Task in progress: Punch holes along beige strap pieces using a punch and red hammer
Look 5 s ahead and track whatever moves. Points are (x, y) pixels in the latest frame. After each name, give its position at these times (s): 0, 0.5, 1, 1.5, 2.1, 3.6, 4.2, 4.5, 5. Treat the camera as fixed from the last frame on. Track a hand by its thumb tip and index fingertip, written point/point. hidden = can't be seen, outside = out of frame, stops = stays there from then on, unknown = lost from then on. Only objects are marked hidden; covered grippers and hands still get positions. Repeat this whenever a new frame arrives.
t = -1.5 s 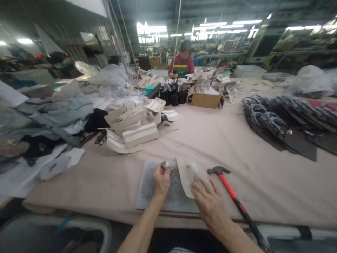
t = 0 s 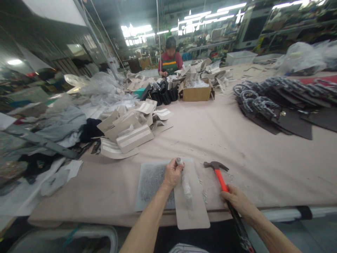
red and black claw hammer: (227, 197) (222, 183) (226, 155) (216, 176) (231, 183) stops
metal hole punch: (179, 163) (181, 166) (181, 165) (182, 166) (175, 161) (144, 156) (165, 155) (177, 159) (178, 162)
left hand: (183, 165)/(183, 163) (185, 168)/(185, 166) (185, 168)/(186, 168) (185, 169)/(186, 168) (179, 161)/(179, 162) (150, 154)/(147, 152) (172, 155)/(169, 153) (184, 161)/(181, 158) (183, 163)/(181, 161)
right hand: (222, 192)/(225, 194) (216, 178)/(219, 185) (217, 160)/(221, 166) (215, 177)/(216, 183) (189, 195)/(182, 192) unknown

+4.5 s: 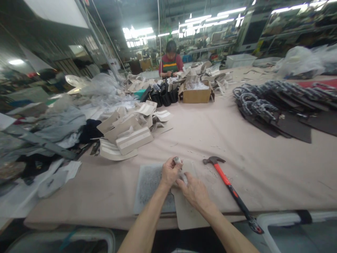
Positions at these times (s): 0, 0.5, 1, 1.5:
red and black claw hammer: (230, 186) (230, 186) (230, 186) (220, 172)
left hand: (183, 163)/(180, 160) (182, 165)/(180, 163) (182, 168)/(182, 164) (183, 171)/(185, 168)
right hand: (179, 179)/(184, 176) (184, 180)/(187, 176) (226, 183)/(229, 183) (212, 172)/(217, 180)

